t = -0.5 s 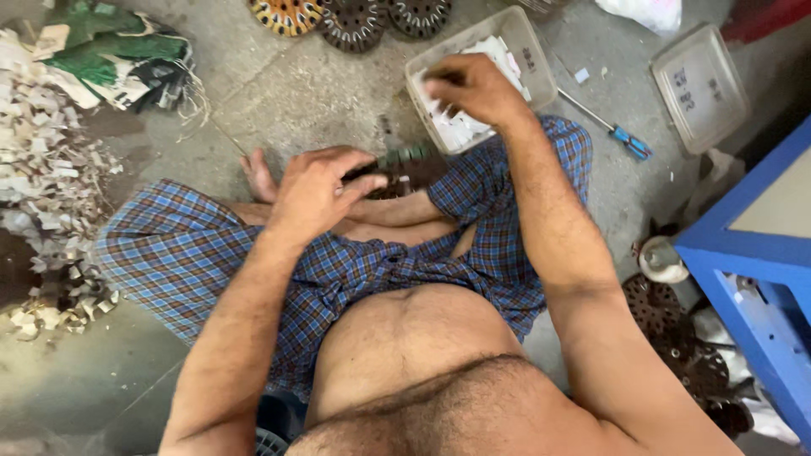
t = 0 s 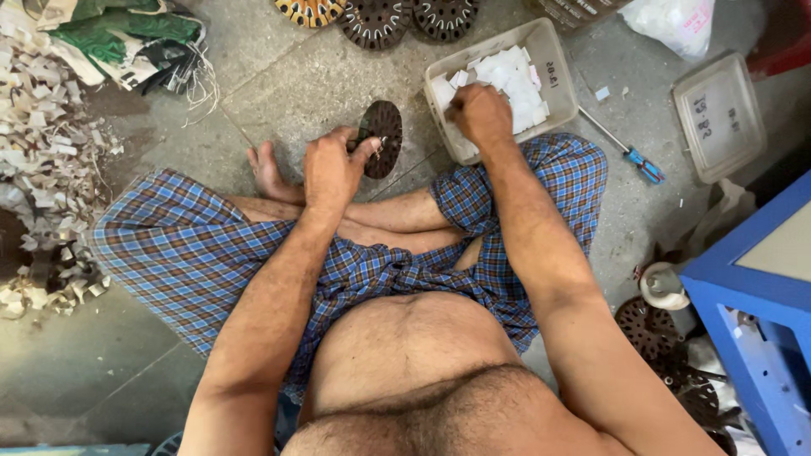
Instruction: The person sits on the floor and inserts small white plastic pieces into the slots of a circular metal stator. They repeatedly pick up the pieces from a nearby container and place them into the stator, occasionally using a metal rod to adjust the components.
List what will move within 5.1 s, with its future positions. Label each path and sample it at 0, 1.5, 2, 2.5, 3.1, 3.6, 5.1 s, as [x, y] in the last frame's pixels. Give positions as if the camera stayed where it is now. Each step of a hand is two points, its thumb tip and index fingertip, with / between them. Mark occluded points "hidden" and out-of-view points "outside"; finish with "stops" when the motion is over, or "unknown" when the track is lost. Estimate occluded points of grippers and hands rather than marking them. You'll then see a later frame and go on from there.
left hand: [377, 141]/[358, 136] [366, 151]/[360, 149] [367, 159]/[352, 138] [368, 158]/[352, 134] [366, 161]/[353, 141] [365, 152]/[352, 137] [362, 159]/[351, 139]
right hand: [452, 113]/[455, 104] [376, 168]/[373, 144] [370, 149]/[370, 138] [372, 142]/[371, 132] [447, 120]/[448, 106] [446, 97]/[449, 82] [372, 152]/[371, 141]

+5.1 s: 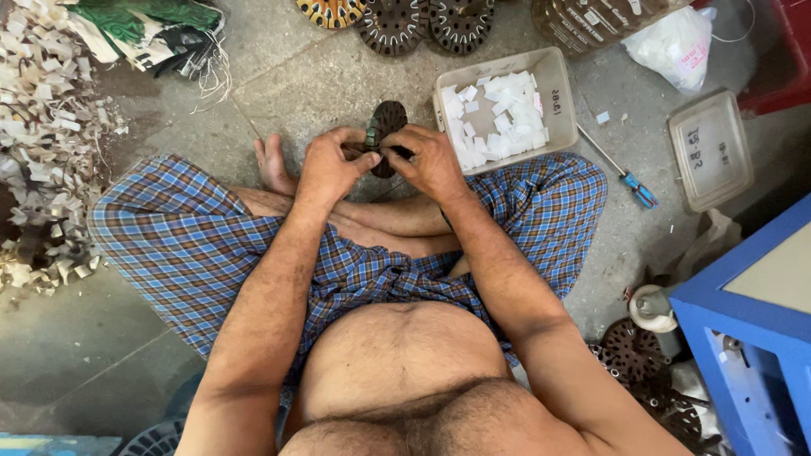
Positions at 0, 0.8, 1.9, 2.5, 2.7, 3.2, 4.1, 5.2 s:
small white plastic piece: hidden hidden [447, 142] [390, 163] [383, 164] [387, 146] stops
left hand: [376, 159]/[366, 138] [379, 155]/[366, 130] [373, 139]/[377, 136] [387, 159]/[383, 156] [382, 158]/[375, 156] [383, 165]/[371, 142] [382, 165]/[368, 137] [385, 153]/[371, 132]
right hand: [387, 153]/[387, 142] [411, 129]/[412, 119] [419, 133]/[416, 123] [393, 159]/[394, 153] [391, 175]/[388, 153] [390, 142]/[391, 130] [389, 146]/[390, 123] [453, 131]/[460, 119]

